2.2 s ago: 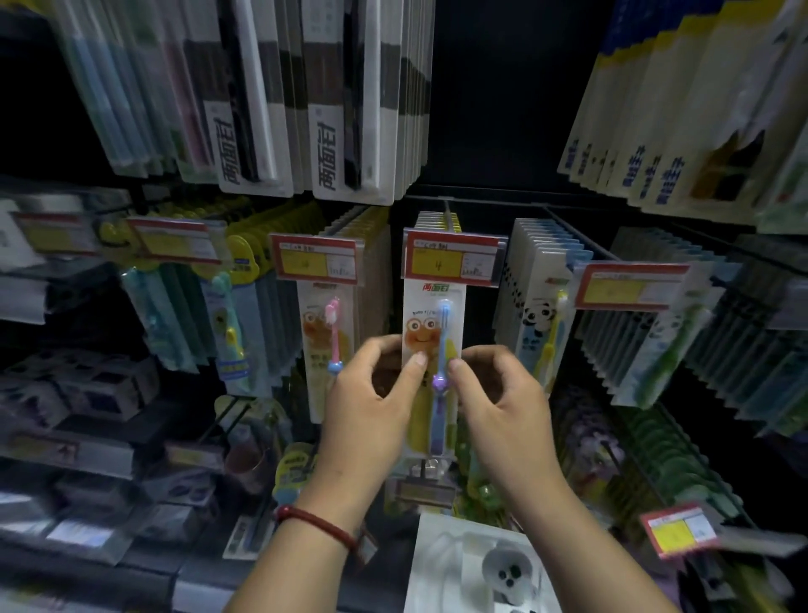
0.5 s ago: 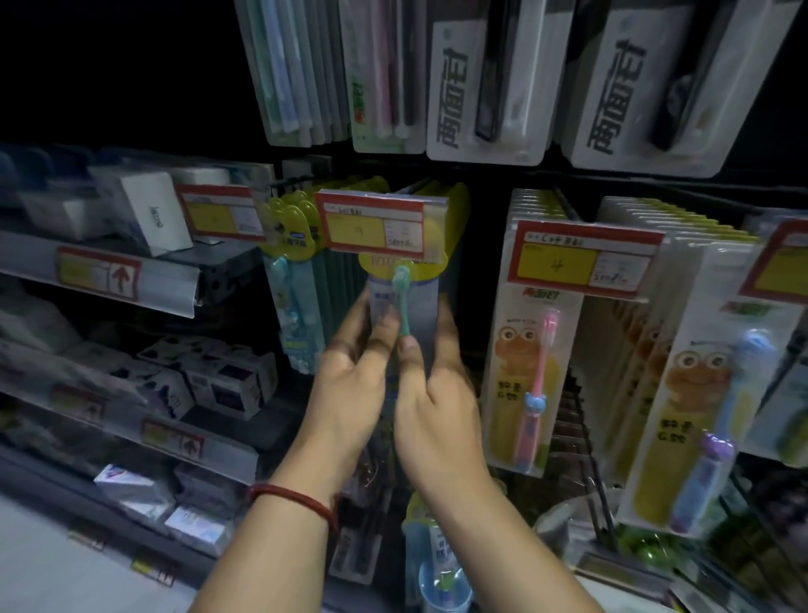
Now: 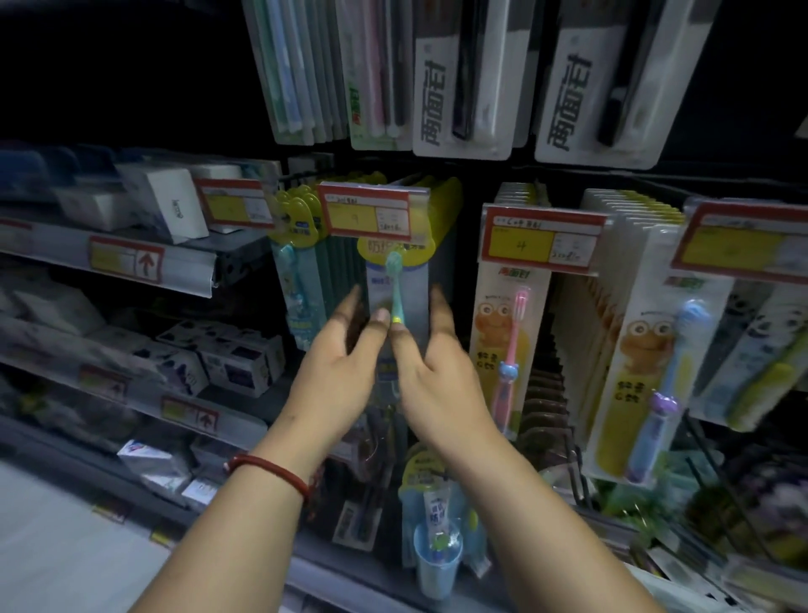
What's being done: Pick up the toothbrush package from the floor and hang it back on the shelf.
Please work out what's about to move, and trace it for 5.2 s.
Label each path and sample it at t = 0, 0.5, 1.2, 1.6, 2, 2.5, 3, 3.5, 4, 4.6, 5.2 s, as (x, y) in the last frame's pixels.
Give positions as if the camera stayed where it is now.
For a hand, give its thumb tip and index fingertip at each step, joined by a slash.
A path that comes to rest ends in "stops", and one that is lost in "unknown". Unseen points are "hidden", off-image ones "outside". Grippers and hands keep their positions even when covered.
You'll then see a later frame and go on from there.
left hand: (382, 309)/(365, 281) (413, 469)/(379, 396) (770, 547)/(705, 455) (776, 502)/(719, 436) outside/(781, 441) (805, 364)/(739, 334) (760, 315)/(726, 308) (783, 314)/(724, 310) outside/(733, 299) (794, 401)/(712, 344) outside
right hand: (398, 321)/(439, 281) (447, 488)/(447, 390) outside outside outside outside outside/(801, 318) outside outside/(805, 328) outside outside

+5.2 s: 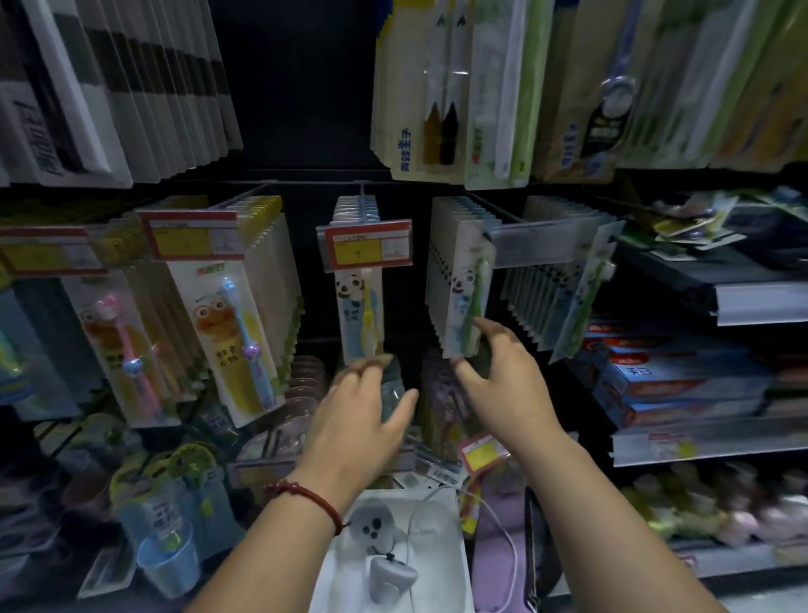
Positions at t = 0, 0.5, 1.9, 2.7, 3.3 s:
left hand: (414, 383)/(390, 350) (445, 287)/(427, 280) (457, 336)/(431, 305) (575, 322)/(545, 286) (567, 301)/(556, 271)
right hand: (455, 354)/(475, 317) (497, 290)/(500, 282) (497, 331)/(507, 299) (607, 294)/(614, 284) (583, 296)/(593, 273)

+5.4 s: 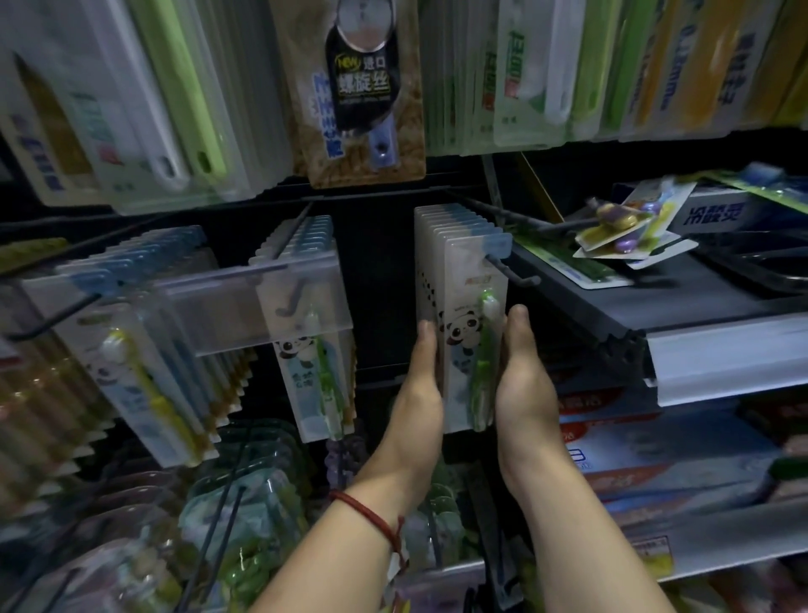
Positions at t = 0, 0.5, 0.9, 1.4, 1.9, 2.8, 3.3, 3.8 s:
left hand: (430, 329)/(478, 327) (430, 317)/(469, 317) (446, 353)/(417, 318) (329, 571)/(316, 402) unknown
right hand: (525, 299)/(483, 301) (503, 308)/(483, 306) (489, 342)/(499, 326) (371, 503)/(406, 363) unknown

